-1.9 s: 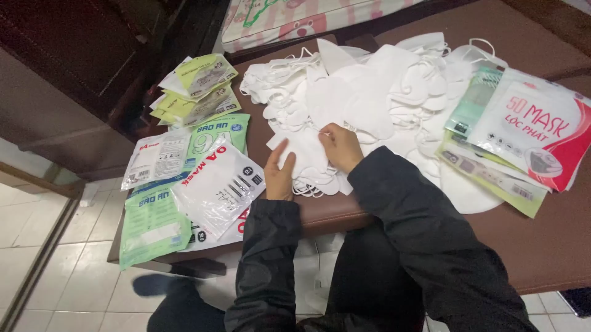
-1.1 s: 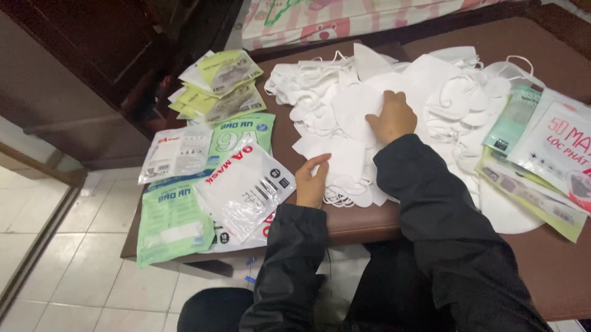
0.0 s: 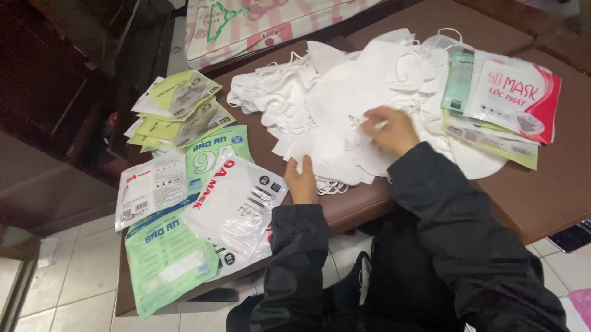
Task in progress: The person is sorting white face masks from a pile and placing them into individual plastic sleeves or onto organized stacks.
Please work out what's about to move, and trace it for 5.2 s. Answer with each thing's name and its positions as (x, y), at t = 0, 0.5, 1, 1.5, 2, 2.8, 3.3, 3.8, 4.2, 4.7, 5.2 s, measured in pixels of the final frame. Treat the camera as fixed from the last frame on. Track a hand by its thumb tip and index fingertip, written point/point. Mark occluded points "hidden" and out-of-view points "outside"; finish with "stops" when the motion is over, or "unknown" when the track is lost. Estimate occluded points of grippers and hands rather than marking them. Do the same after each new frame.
stack of white face masks: (321, 157) (321, 157) (321, 157) (322, 157) (323, 158) (323, 158) (322, 157) (328, 139) (326, 127) (318, 130) (318, 139)
white face mask: (344, 97) (353, 99) (354, 88) (321, 153) (322, 155) hidden hidden hidden hidden hidden hidden
white face mask: hidden hidden hidden (345, 95) (348, 90) (323, 154) (321, 153) (327, 134) hidden hidden hidden
white face mask: hidden hidden hidden hidden hidden (351, 91) (347, 91) (364, 82) (323, 119) (314, 123) hidden
white face mask: hidden hidden hidden hidden hidden hidden hidden hidden (364, 85) (358, 89) (343, 101)
left hand: (307, 155)/(298, 154) (317, 158)/(292, 143) (298, 150)/(308, 149) (302, 154)/(300, 153) (306, 156)/(302, 153) (303, 154)/(304, 153) (301, 154)/(302, 153) (305, 133)/(300, 135) (309, 121)/(300, 121) (299, 129)/(294, 126) (299, 127)/(293, 126)
right hand: (365, 127)/(367, 116) (386, 109)/(395, 100) (387, 104)/(386, 98) (356, 114)/(357, 111) (370, 88)/(370, 85) (359, 122)/(358, 121) (362, 116)/(368, 92) (378, 82)/(381, 79) (355, 134)/(354, 133) (372, 109)/(379, 95) (363, 108)/(369, 104)

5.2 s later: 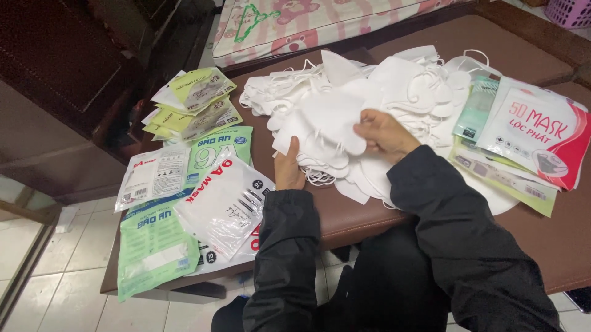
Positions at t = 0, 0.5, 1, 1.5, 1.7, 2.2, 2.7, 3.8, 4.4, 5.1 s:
stack of white face masks: (311, 150) (320, 145) (319, 145) (327, 143) (321, 148) (321, 151) (311, 138) (327, 154) stops
white face mask: (334, 117) (322, 136) (317, 140) hidden hidden hidden hidden hidden hidden hidden
white face mask: hidden (360, 97) (361, 92) (328, 136) (324, 144) (323, 148) (313, 138) (323, 151) hidden hidden
white face mask: hidden hidden hidden hidden hidden hidden (358, 106) (363, 99) (328, 144) hidden
white face mask: hidden hidden hidden hidden hidden hidden hidden hidden (362, 108) (333, 117)
left hand: (293, 137)/(290, 135) (303, 141)/(295, 135) (302, 141)/(297, 134) (307, 142)/(302, 135) (309, 142)/(304, 135) (318, 145)/(305, 135) (306, 137)/(278, 129) (310, 145)/(310, 138) (310, 146)/(298, 128) (287, 134)/(308, 134)
right hand: (354, 127)/(361, 123) (349, 122)/(355, 116) (392, 87)/(395, 85) (341, 123)/(357, 110) (323, 139)/(332, 124) (327, 144)/(334, 128) (375, 120)/(382, 106) (387, 92)/(390, 85) (373, 125)/(390, 103) (355, 131)/(358, 127)

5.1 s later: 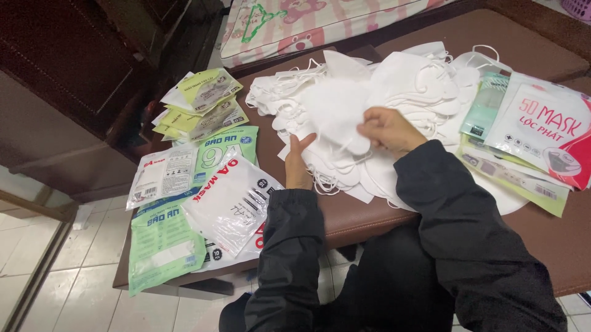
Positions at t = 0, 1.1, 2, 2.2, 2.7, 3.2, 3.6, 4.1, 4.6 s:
stack of white face masks: (332, 155) (325, 147) (327, 142) (326, 137) (333, 142) (347, 122) (361, 121) (364, 121) (369, 121)
white 9A MASK plastic sleeve: (232, 204) (232, 204) (232, 204) (232, 204) (232, 204) (232, 204) (232, 204) (241, 205) (175, 165)
white face mask: (337, 114) (324, 142) hidden hidden hidden hidden hidden hidden hidden
white face mask: hidden (340, 91) (325, 137) hidden hidden hidden hidden hidden hidden
white face mask: hidden hidden (353, 89) (326, 132) (333, 138) hidden hidden hidden hidden
left hand: (292, 132)/(312, 132) (302, 141)/(305, 139) (297, 140)/(304, 138) (290, 134)/(300, 134) (316, 138)/(282, 128) (323, 164)/(306, 144) (228, 219)/(202, 201) (214, 193)/(201, 189) (141, 176)/(148, 182)
right hand: (360, 128)/(363, 124) (374, 103)/(377, 99) (371, 105)/(376, 101) (354, 142)/(356, 141) (348, 132)/(357, 117) (363, 122)/(364, 102) (374, 117)/(376, 96) (378, 118)/(380, 98) (383, 119)/(387, 99)

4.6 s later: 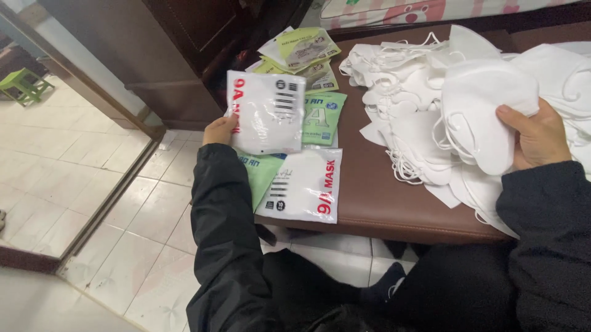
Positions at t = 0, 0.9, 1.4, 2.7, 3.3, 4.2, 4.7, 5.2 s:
stack of white face masks: (487, 111) (493, 109) (494, 104) (486, 104) (462, 107) (458, 113) (445, 121) (445, 121)
white 9A MASK plastic sleeve: (266, 113) (290, 169) (295, 170) (296, 178) stops
white face mask: hidden hidden hidden hidden hidden (553, 69) (553, 69) (538, 74)
left hand: (233, 117)/(237, 124) (254, 164)/(256, 166) (257, 171)/(256, 182) (223, 204)/(220, 184) (402, 153)/(384, 129) (459, 103)/(430, 70) (440, 101)/(441, 91) (423, 109)/(423, 100)
right hand: (505, 113)/(517, 91) (505, 110)/(505, 85) (514, 104)/(523, 81) (515, 105)/(526, 82) (514, 112)/(514, 94) (501, 95)/(504, 95) (570, 88)/(583, 79) (544, 106)/(558, 97)

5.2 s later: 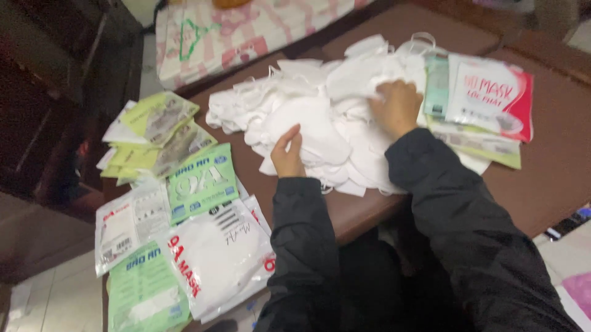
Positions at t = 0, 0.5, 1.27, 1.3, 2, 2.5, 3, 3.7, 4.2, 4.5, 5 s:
stack of white face masks: (309, 131) (309, 131) (309, 131) (309, 131) (309, 131) (309, 131) (340, 129) (321, 130) (343, 143) (322, 124) (322, 121)
white face mask: (358, 79) (355, 93) (383, 105) (381, 106) (396, 61) (376, 79) (349, 114) (322, 123) hidden hidden hidden
white face mask: hidden hidden hidden hidden (399, 107) (417, 89) (417, 89) (386, 121) (348, 125) (324, 115) (321, 116)
white face mask: hidden hidden hidden hidden hidden hidden hidden (385, 64) (385, 64) (385, 64) (364, 77)
left hand: (298, 134)/(294, 127) (300, 133)/(299, 125) (302, 138)/(302, 130) (302, 138)/(302, 130) (307, 125)/(314, 127) (323, 115)/(327, 118) (331, 125)/(330, 124) (314, 126)/(280, 110) (338, 137)/(334, 133) (312, 122)/(302, 116) (306, 125)/(305, 115)
right hand: (374, 100)/(378, 91) (377, 114)/(379, 111) (415, 114)/(413, 116) (414, 112)/(412, 115) (422, 53)/(419, 36) (404, 82)/(401, 76) (359, 151)/(355, 130) (394, 110)/(396, 101) (347, 125)/(342, 108) (370, 87)/(373, 76) (381, 82)/(382, 78)

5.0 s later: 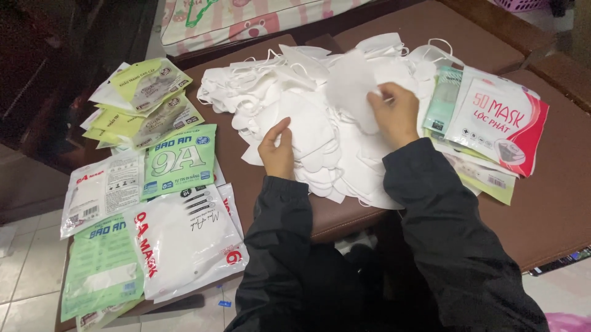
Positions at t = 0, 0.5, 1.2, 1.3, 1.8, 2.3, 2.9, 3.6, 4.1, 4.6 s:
stack of white face masks: (303, 127) (307, 126) (309, 128) (309, 128) (309, 128) (313, 133) (325, 129) (267, 123) (294, 126) (298, 131)
white face mask: (355, 89) (305, 112) (309, 123) (309, 123) (309, 123) (311, 126) hidden hidden hidden hidden
white face mask: hidden (375, 77) (375, 77) (375, 77) (376, 77) (352, 88) (327, 119) hidden hidden hidden
left hand: (286, 129)/(286, 118) (289, 129)/(287, 123) (296, 132)/(298, 120) (297, 131)/(297, 120) (297, 131)/(297, 120) (300, 125)/(301, 120) (308, 134)/(303, 122) (251, 126)/(244, 116) (276, 130)/(270, 120) (276, 131)/(276, 129)
right hand: (374, 95)/(375, 91) (340, 111)/(341, 104) (397, 89)/(398, 82) (393, 99)/(395, 82) (399, 101)/(400, 86) (352, 112)/(346, 102) (351, 112)/(361, 91) (320, 150)/(327, 117) (382, 94)/(383, 86) (338, 117)/(337, 111)

